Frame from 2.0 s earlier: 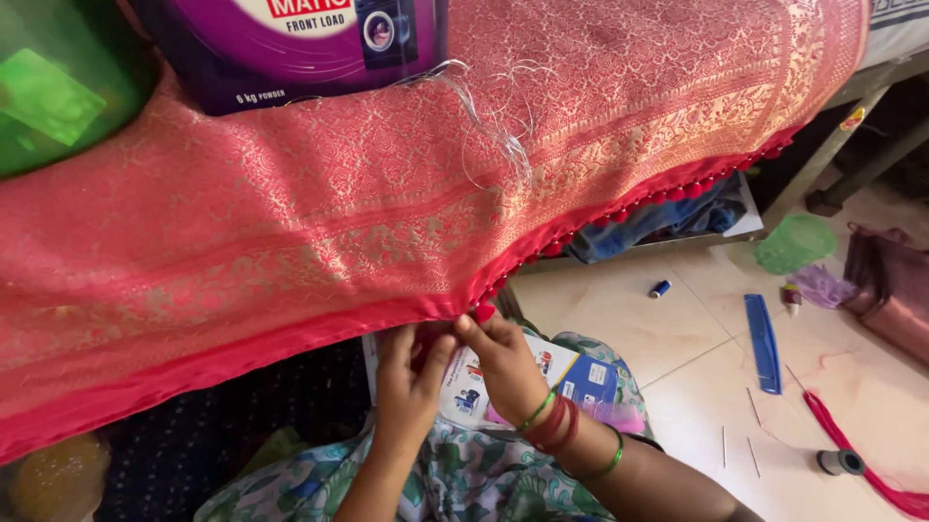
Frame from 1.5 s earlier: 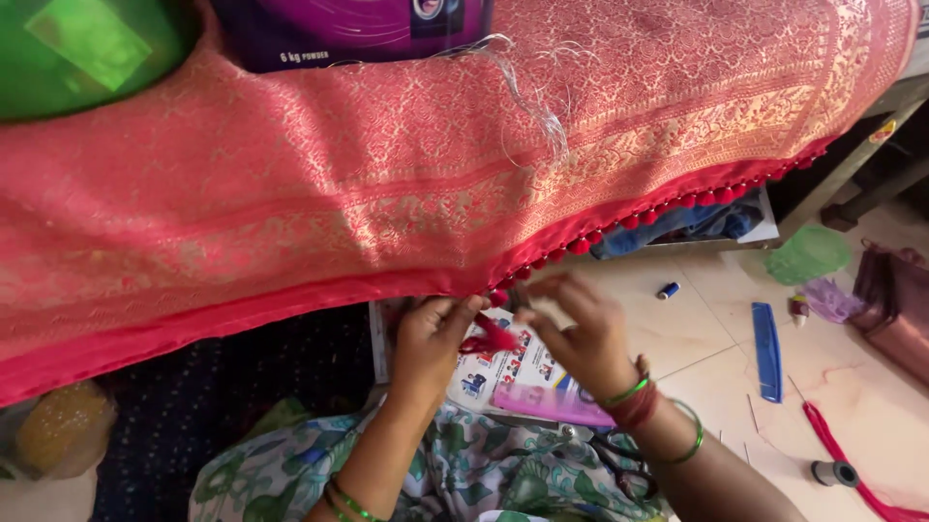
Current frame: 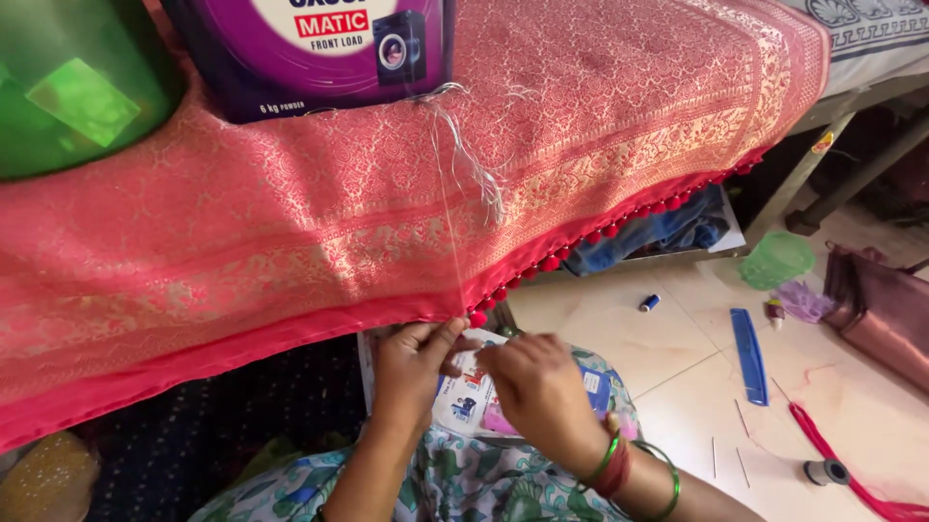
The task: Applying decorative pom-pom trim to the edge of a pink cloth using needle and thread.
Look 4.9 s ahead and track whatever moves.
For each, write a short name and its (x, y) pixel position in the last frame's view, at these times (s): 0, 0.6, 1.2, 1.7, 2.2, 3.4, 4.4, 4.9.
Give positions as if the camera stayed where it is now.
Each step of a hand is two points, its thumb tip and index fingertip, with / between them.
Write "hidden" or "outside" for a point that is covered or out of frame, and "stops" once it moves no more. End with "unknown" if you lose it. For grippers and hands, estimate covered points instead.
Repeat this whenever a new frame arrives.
pink brocade saree with pom-pom trim: (428, 210) (424, 206) (431, 210) (397, 205) (427, 202) (428, 195) stops
red silk thread skein with needle: hidden (449, 342) hidden hidden hidden (432, 356) (436, 369) hidden
thin silver thread strand: (456, 268) (436, 297) (414, 330) (430, 349) (444, 367) hidden hidden hidden
left hand: (458, 322)/(464, 324) (432, 319)/(438, 316) (443, 328)/(457, 329) (439, 323)/(451, 329) (453, 322)/(462, 327) (424, 323)/(426, 320) (433, 337)/(431, 329) (441, 328)/(440, 328)
right hand: (502, 356)/(494, 350) (748, 272)/(738, 284) (464, 397)/(429, 362) (496, 412)/(481, 362) (461, 392)/(462, 354) (406, 307)/(394, 287) (453, 333)/(430, 325) (447, 330)/(427, 308)

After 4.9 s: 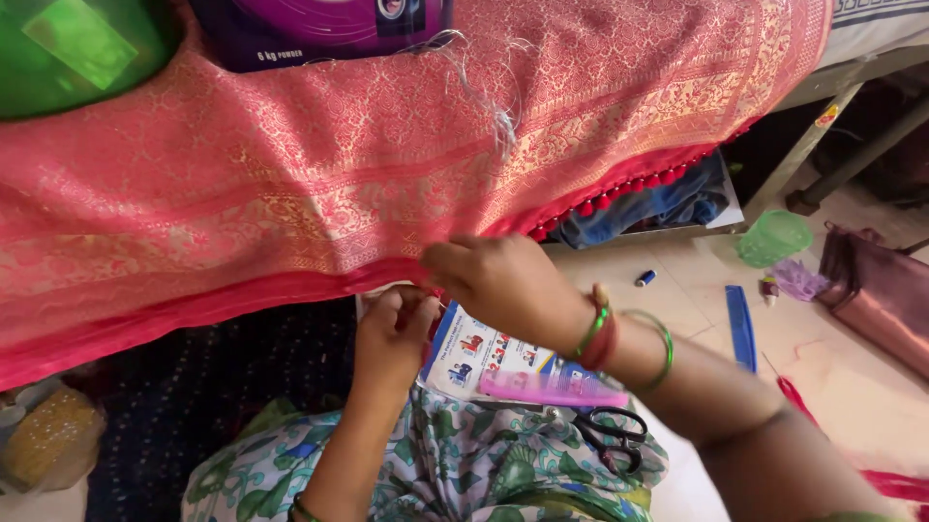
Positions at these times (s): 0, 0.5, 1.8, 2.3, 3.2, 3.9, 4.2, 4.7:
pink brocade saree with pom-pom trim: (421, 167) (408, 167) (431, 186) (407, 171) (409, 185) (414, 175) (418, 178) (422, 176)
left hand: (429, 301)/(427, 302) (435, 302)/(426, 297) (451, 310)/(440, 306) (440, 295)/(434, 301) (457, 310)/(452, 298) (439, 311)/(437, 308) (446, 312)/(445, 304) (449, 330)/(451, 321)
right hand: (432, 301)/(411, 278) (454, 302)/(450, 303) (464, 298)/(460, 299) (448, 294)/(450, 299) (472, 311)/(469, 301) (457, 316)/(432, 304) (469, 304)/(456, 291) (462, 287)/(456, 284)

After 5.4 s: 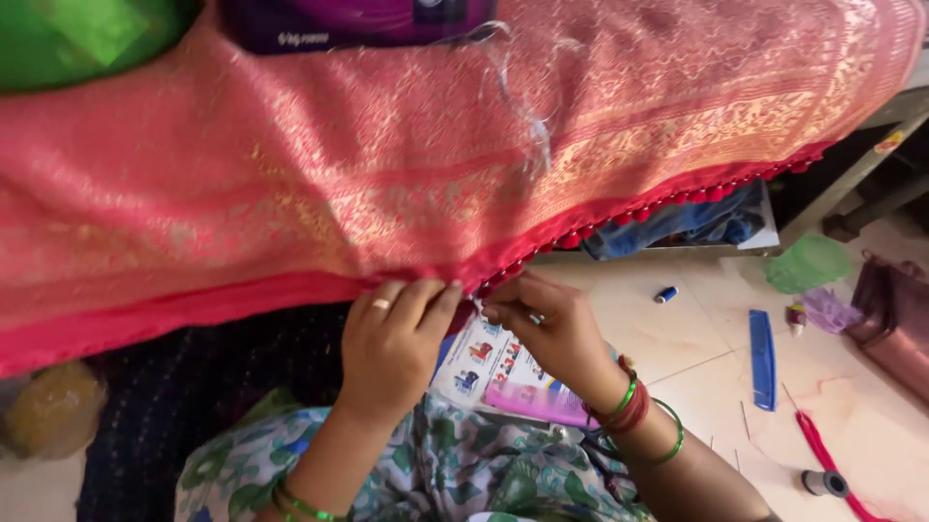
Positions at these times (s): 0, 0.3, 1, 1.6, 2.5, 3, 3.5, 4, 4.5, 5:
pink brocade saree with pom-pom trim: (457, 167) (463, 168) (453, 167) (464, 159) (459, 154) (455, 163) (461, 167) (461, 156) (455, 200) (443, 163)
black-handled scissors: (610, 464) (610, 464) (610, 464) (610, 464) (610, 464) (610, 464) (610, 464) (610, 464) (610, 464) (570, 442)
red silk thread skein with needle: hidden (461, 315) hidden hidden (439, 316) (458, 319) (477, 323) hidden hidden hidden
thin silver thread strand: (478, 304) (476, 292) hidden hidden (472, 285) (492, 308) (486, 303) (473, 295) (453, 271) (456, 275)
left hand: (447, 318)/(456, 285) (456, 305)/(458, 295) (452, 298)/(451, 299) (460, 310)/(459, 307) (476, 306)/(467, 301) (481, 316)/(471, 308) (465, 298)/(459, 300) (470, 312)/(467, 306) (459, 291)/(462, 293) (455, 291)/(456, 293)
right hand: (492, 310)/(492, 303) (502, 300)/(499, 293) (522, 299)/(496, 283) (480, 296)/(473, 276) (497, 307)/(489, 289) (516, 304)/(516, 274) (524, 305)/(521, 300) (501, 335)/(499, 333) (595, 396)/(589, 395) (609, 460)/(602, 428)

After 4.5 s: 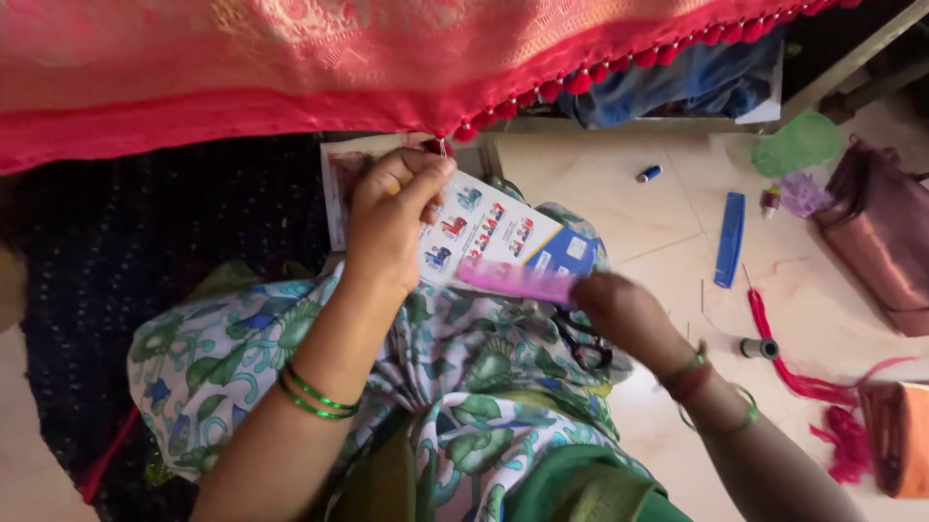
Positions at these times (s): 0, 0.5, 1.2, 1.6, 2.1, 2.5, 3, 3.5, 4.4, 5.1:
pink brocade saree with pom-pom trim: (450, 51) outside outside outside outside outside outside outside outside outside
black-handled scissors: (581, 336) (570, 333) (575, 266) (581, 252) (603, 264) (638, 257) (671, 222) (643, 210) (554, 177) (588, 210)
left hand: (449, 172)/(453, 175) (445, 173)/(446, 174) (423, 165)/(418, 164) (432, 157)/(428, 163) (447, 149)/(452, 140) (498, 162)/(485, 116) (454, 149)/(451, 119) (446, 166)/(459, 174) (435, 181)/(451, 184) (446, 199)/(455, 203)
right hand: (584, 297)/(578, 295) (588, 358)/(585, 328) (629, 330)/(627, 322) (596, 310)/(614, 300) (652, 303)/(640, 272) (657, 315)/(665, 260) (677, 287)/(694, 243) (657, 284)/(684, 242) (596, 254)/(615, 193) (606, 269)/(632, 240)

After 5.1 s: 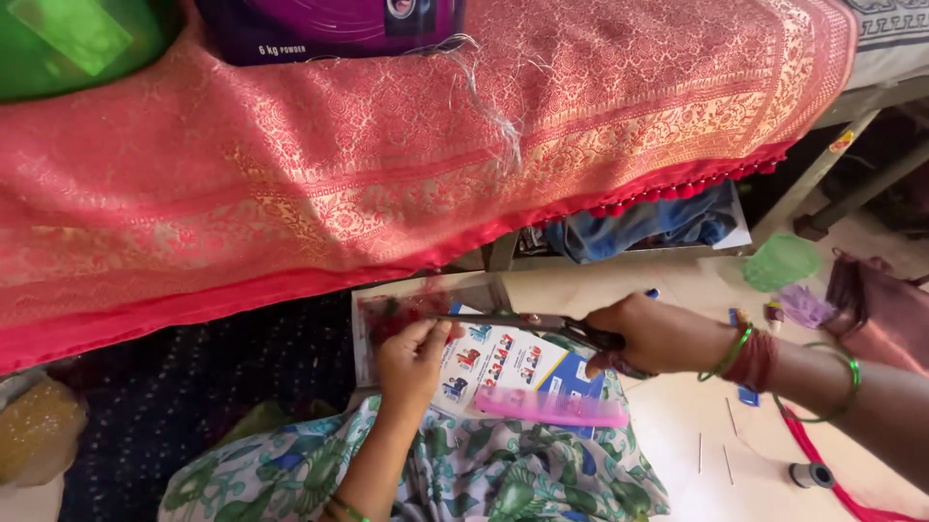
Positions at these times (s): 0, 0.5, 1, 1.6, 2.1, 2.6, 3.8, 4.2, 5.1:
black-handled scissors: (555, 323) (566, 413) (561, 420) stops
red silk thread skein with needle: (433, 312) (399, 349) (434, 368) (321, 376) (416, 344) (526, 306) (475, 370) (582, 296) (603, 296)
left hand: (442, 325)/(451, 328) (389, 319)/(400, 315) (417, 320)/(438, 317) (179, 374)/(195, 364) (406, 350)/(407, 320) (357, 392)/(341, 350) (460, 413)/(454, 398) (389, 413)/(378, 378) (411, 306)/(392, 273)
right hand: (588, 371)/(606, 342) (606, 442)/(602, 432) (464, 419)/(447, 392) (473, 331)/(468, 325) (382, 366)/(383, 355) (600, 227)/(595, 210) (502, 292)/(498, 280) (610, 254)/(609, 241) (523, 299)/(509, 289)

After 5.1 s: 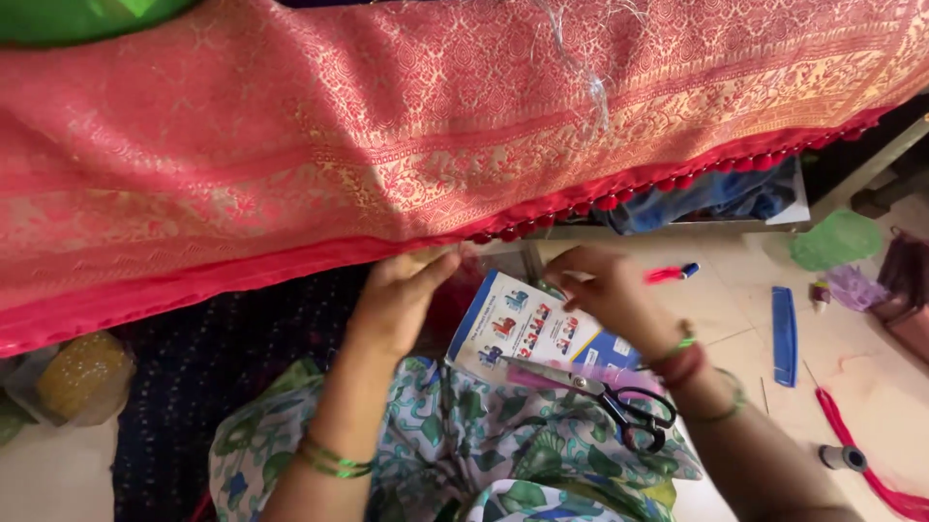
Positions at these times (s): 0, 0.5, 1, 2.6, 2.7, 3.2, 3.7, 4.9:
pink brocade saree with pom-pom trim: (486, 130) (456, 148) (443, 153) (476, 143) (474, 138) (445, 147) (439, 153) (484, 145)
red silk thread skein with needle: (660, 274) hidden hidden (475, 301) (473, 284) (546, 138) (614, 333) hidden
left hand: (454, 271)/(434, 235) (469, 288)/(469, 280) (464, 290)/(472, 289) (457, 256)/(479, 259) (452, 254)/(476, 253) (453, 252)/(474, 249) (456, 291)/(466, 266) (475, 279)/(483, 286)
right hand: (572, 271)/(557, 259) (504, 293)/(495, 307) (481, 296)/(475, 290) (522, 222)/(533, 217) (540, 197)/(550, 186) unknown

